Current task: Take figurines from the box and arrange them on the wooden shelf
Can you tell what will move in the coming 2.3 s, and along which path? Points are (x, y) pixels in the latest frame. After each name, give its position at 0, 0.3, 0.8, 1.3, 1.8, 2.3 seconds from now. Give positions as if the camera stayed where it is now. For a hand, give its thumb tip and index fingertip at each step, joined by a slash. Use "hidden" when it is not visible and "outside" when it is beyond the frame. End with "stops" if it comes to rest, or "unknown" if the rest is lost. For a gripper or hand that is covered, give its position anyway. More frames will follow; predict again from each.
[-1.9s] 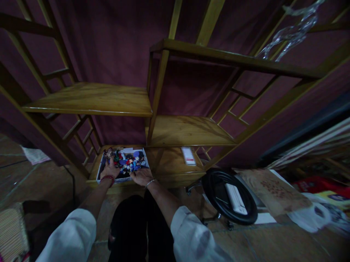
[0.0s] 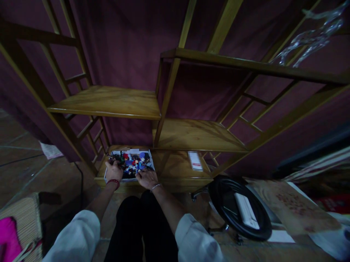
green and brown action figurine: (116, 160) (117, 160) (117, 160) (117, 159) (124, 160) (127, 162)
right hand: (137, 173)/(139, 177) (137, 173)/(138, 177) (136, 173)/(138, 169) (137, 173)/(136, 172) stops

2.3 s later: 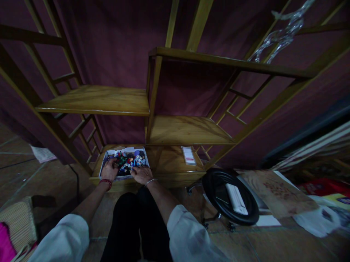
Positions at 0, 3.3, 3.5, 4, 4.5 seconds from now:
left hand: (115, 164)/(116, 159) (115, 164)/(110, 156) (111, 170)/(109, 163) (116, 169)/(112, 165) (116, 169)/(112, 168)

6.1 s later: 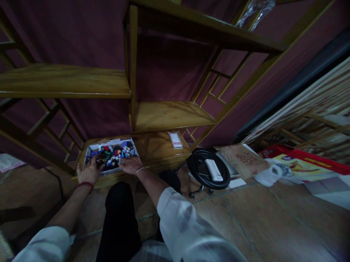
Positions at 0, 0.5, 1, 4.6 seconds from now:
green and brown action figurine: (106, 156) (106, 155) (108, 150) (118, 157)
left hand: (103, 163)/(97, 155) (104, 160)/(101, 156) (100, 151)/(101, 149) (118, 164)/(116, 161)
right hand: (119, 163)/(121, 162) (120, 163)/(120, 162) (120, 162)/(121, 163) (119, 160)/(120, 154)

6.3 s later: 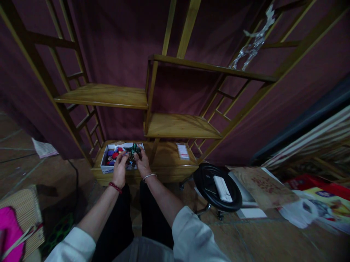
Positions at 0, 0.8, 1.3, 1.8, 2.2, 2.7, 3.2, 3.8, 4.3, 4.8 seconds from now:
green and brown action figurine: (132, 152) (131, 151) (135, 150) (141, 151) (143, 150) (150, 149) (152, 144) (159, 141) (161, 135) (165, 132)
left hand: (128, 155)/(127, 153) (131, 156)/(129, 154) (133, 156)/(131, 152) (140, 157)/(137, 152) (142, 156)/(139, 152) (148, 156)/(144, 154) (150, 156)/(147, 156) (156, 154)/(154, 154) (159, 147)/(158, 149) (169, 145)/(165, 147)
right hand: (134, 154)/(137, 146) (133, 155)/(132, 150) (136, 157)/(135, 151) (142, 157)/(140, 149) (147, 157)/(144, 150) (153, 155)/(150, 147) (154, 154)/(151, 147) (158, 150)/(157, 146) (165, 148)/(164, 140) (170, 145)/(170, 137)

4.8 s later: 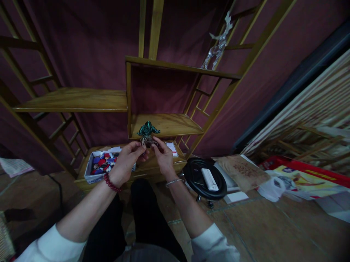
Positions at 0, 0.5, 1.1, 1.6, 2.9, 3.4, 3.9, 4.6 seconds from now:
green and brown action figurine: (147, 132) (155, 127) (160, 116) (169, 102) (223, 30) (220, 18) (211, 12) (204, 18)
left hand: (150, 146)/(147, 148) (157, 141)/(153, 144) (165, 130)/(158, 134) (175, 116)/(167, 122) (207, 57)/(210, 60) (199, 52)/(204, 49) (199, 41)/(200, 37) (191, 39)/(188, 33)
right hand: (153, 145)/(153, 137) (157, 141)/(158, 133) (162, 131)/(163, 123) (172, 121)/(173, 112) (219, 66)/(218, 59) (219, 52)/(224, 52) (219, 36)/(221, 42) (202, 46)/(206, 41)

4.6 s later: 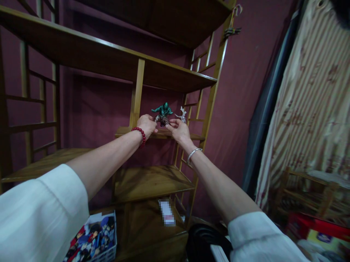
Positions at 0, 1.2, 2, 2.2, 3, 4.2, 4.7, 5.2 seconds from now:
green and brown action figurine: (164, 114) (161, 119) (160, 119) stops
left hand: (158, 124)/(155, 121) (154, 126)/(152, 125) stops
right hand: (166, 126)/(169, 122) (161, 128)/(164, 127) (160, 128)/(164, 129) stops

